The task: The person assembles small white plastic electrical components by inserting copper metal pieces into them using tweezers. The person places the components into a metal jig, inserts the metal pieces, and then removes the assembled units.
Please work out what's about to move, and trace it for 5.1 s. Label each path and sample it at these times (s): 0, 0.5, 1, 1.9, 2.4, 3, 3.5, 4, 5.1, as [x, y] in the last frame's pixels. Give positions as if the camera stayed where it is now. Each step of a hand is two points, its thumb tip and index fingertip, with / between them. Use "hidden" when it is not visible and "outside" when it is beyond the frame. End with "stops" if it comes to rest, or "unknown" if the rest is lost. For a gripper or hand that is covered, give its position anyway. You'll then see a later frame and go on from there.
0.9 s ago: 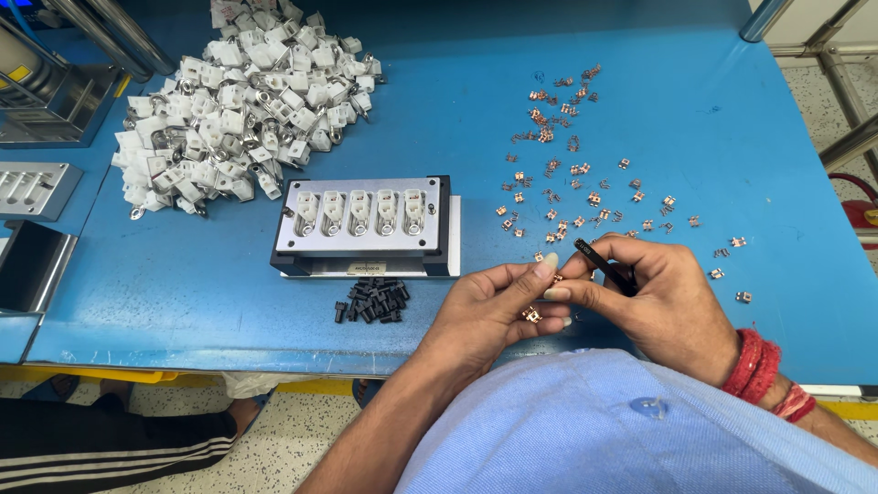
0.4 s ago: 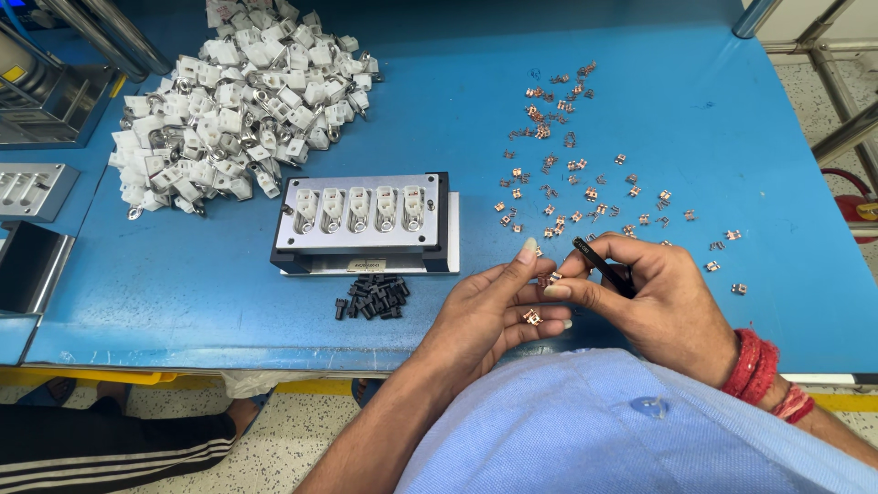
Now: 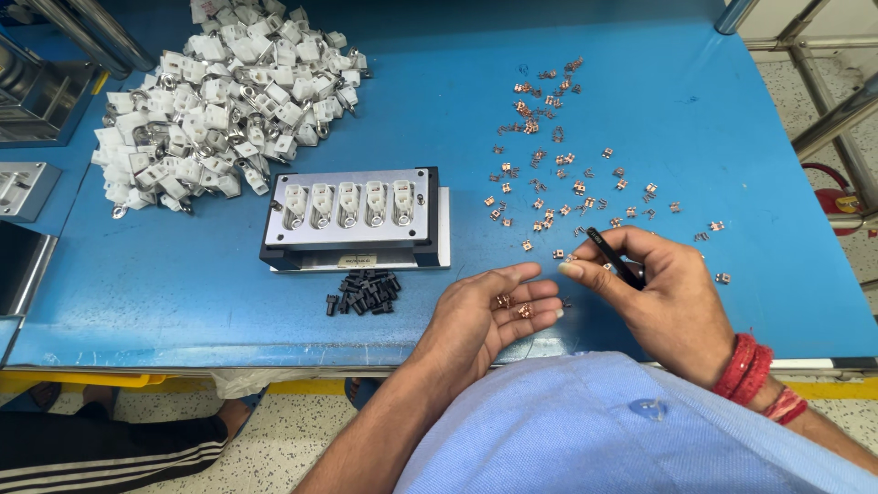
black tweezers: [616, 258] [594, 256] [573, 291] [559, 290] [580, 285] [583, 289] [548, 258] [565, 243] [606, 272]
small bunch of copper clips: [521, 310] [486, 332] [505, 339] [519, 338] [527, 337] [533, 341] [537, 321] [541, 302] [541, 302]
left hand: [510, 277]/[536, 274] [490, 280]/[513, 295] [523, 295]/[519, 289] [493, 278]/[525, 299] [521, 275]/[548, 307] [544, 291]/[563, 322] [474, 271]/[487, 289] [474, 288]/[474, 262] [507, 287]/[508, 233]
right hand: [574, 273]/[576, 264] [561, 271]/[560, 251] [542, 315]/[542, 300] [529, 324]/[522, 298] [543, 310]/[537, 282] [554, 313]/[548, 287] [518, 278]/[524, 265] [532, 260]/[531, 242] [572, 297]/[572, 283]

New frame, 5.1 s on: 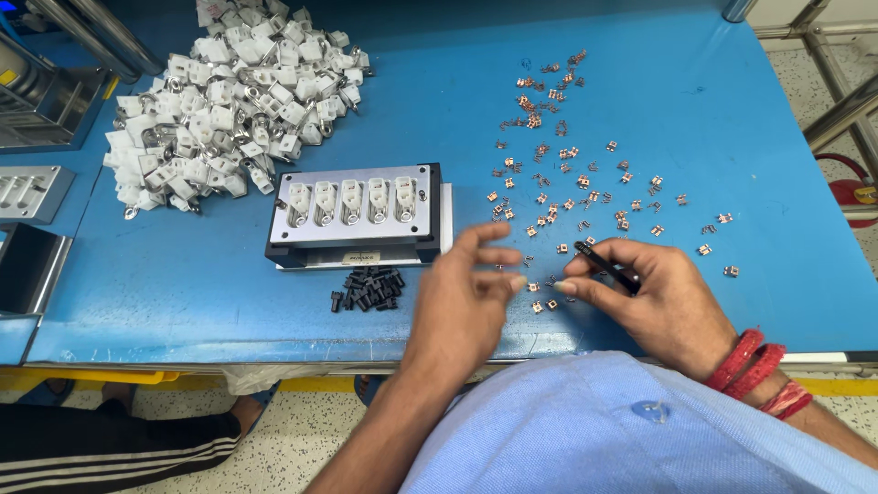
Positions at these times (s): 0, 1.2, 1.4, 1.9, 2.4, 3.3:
black tweezers: [606, 266] [699, 300] [771, 291] [790, 330] [741, 320] [656, 316]
cluster of copper clips: [540, 95] [540, 95] [540, 95] [540, 95] [581, 60] [543, 131]
left hand: [506, 281]/[507, 228] [478, 285]/[475, 263] [491, 279]/[484, 250] [548, 116]/[521, 93] [596, 82]/[547, 38] [520, 131]/[530, 119]
right hand: [572, 291]/[573, 278] [655, 316]/[662, 289] [717, 299]/[727, 280] [745, 333]/[740, 317] [685, 317]/[693, 310] [612, 318]/[614, 302]

